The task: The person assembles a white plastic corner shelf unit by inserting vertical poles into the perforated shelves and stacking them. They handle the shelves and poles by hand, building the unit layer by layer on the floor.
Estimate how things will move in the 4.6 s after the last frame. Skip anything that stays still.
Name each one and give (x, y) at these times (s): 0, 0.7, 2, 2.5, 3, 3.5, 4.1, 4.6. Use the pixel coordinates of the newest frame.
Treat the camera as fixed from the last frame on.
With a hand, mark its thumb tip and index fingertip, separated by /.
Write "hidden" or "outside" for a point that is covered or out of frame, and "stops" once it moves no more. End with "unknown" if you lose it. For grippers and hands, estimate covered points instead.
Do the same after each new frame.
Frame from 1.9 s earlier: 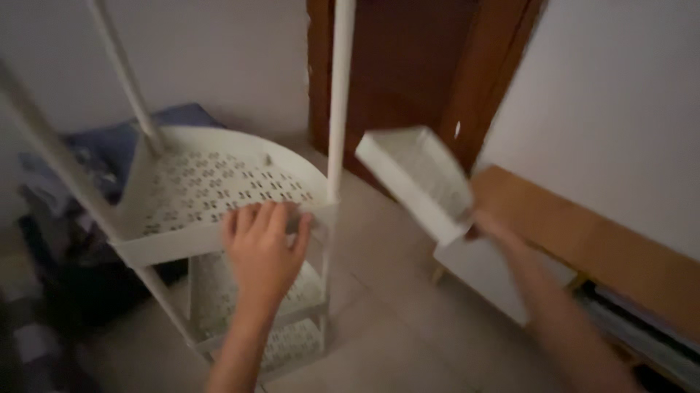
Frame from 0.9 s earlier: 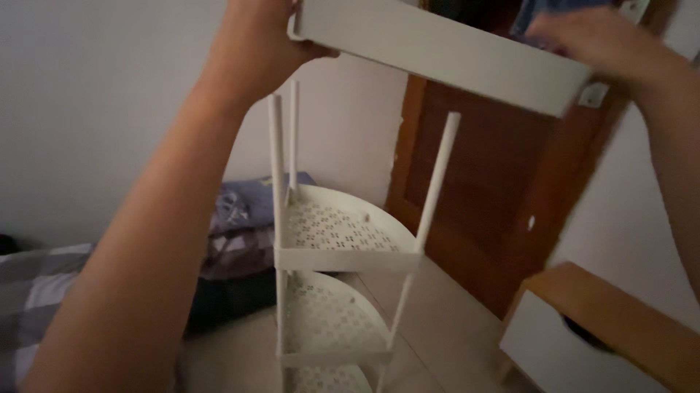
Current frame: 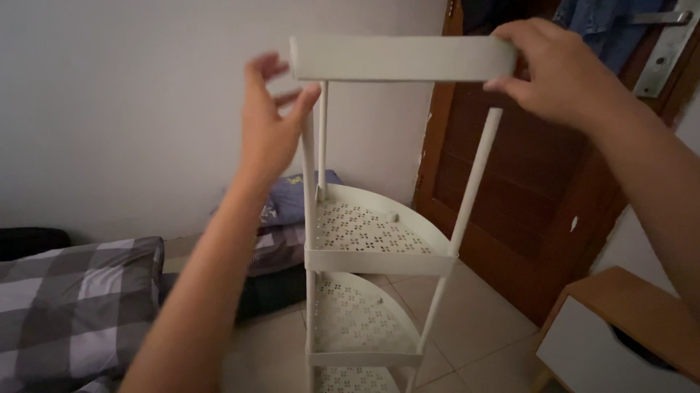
white perforated corner tray: (402, 58) (399, 68) (395, 85) (389, 84) (399, 86) (401, 83) (385, 82) (414, 95)
white corner shelf unit: (372, 262) (372, 262) (362, 262) (360, 260) (381, 262) (377, 260) (361, 262) (390, 273)
white plastic pole: (475, 181) (475, 181) (471, 179) (472, 184) (472, 183) (473, 180) (452, 170) (455, 161)
left hand: (320, 92)/(274, 55) (311, 107)/(282, 88) (493, 143)/(480, 137) (494, 142)/(479, 135) (354, 216)/(331, 194) (326, 255)/(319, 236) (408, 301)/(386, 261) (330, 260)/(316, 241)
right hand: (486, 87)/(499, 36) (484, 97)/(496, 46) (501, 86)/(496, 70) (495, 89)/(493, 71) (491, 204)/(527, 150) (452, 267)/(459, 248) (436, 259)/(449, 233) (473, 258)/(481, 235)

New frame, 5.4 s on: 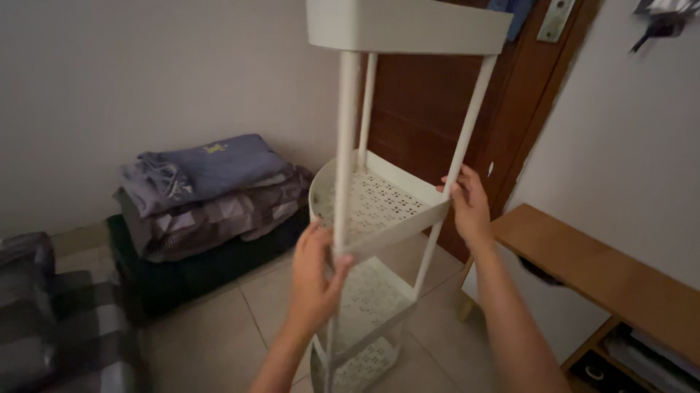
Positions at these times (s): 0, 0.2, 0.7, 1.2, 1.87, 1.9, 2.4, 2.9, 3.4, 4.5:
white perforated corner tray: (399, 26) (402, 19) (411, 16) outside (388, 28) (389, 28) (376, 21) (401, 3) (298, 8) (308, 21)
white corner shelf unit: (377, 235) (380, 233) (386, 239) (384, 241) (359, 249) (362, 249) (338, 245) (306, 241) (331, 247) (318, 245)
white plastic pole: (366, 109) (368, 106) (372, 97) (377, 83) (407, 123) (407, 123) (407, 121) (429, 92) (434, 135) (436, 128)
left hand: (347, 255)/(336, 235) (356, 257)/(344, 235) (369, 167)/(363, 148) (362, 59)/(355, 50) (289, 86)/(239, 63) (311, 93)/(266, 68) (482, 135)/(471, 133) (415, 134)/(412, 142) (329, 129)/(332, 136) (452, 137)/(429, 112)
right hand: (454, 185)/(456, 167) (452, 178)/(453, 162) (455, 111)/(487, 46) (424, 32)/outside (470, 82)/(485, 11) (469, 82)/(482, 12) (459, 71)/(482, 8) (427, 39)/outside (341, 50)/outside (440, 67)/(439, 10)

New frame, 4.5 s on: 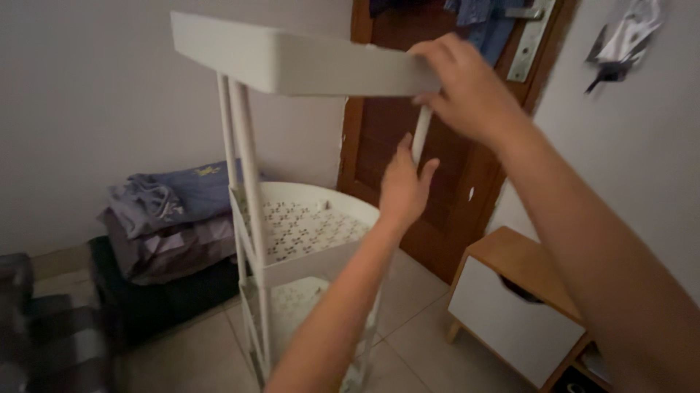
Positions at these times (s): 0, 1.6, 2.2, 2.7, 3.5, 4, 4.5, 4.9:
white perforated corner tray: (301, 60) (354, 32) (475, 175) (430, 379) (417, 382) stops
white corner shelf unit: (306, 260) (291, 250) (265, 252) (292, 254) (262, 253) (264, 254) (245, 262) (259, 264)
white plastic pole: (416, 153) (394, 162) (348, 160) (346, 190) (357, 169) (350, 168) (314, 185) (438, 208)
left hand: (430, 161)/(409, 138) (401, 156)/(398, 155) (357, 161)/(356, 161) (346, 176)/(347, 160) (341, 243)/(328, 227) (334, 296)/(296, 276) (308, 314)/(288, 297) (291, 307)/(263, 302)
right hand: (417, 100)/(414, 53) (446, 54)/(455, 7) (531, 250)/(546, 230) outside (411, 317)/(407, 310) (311, 217)/(331, 230) (283, 205)/(287, 240) (399, 243)/(400, 249)

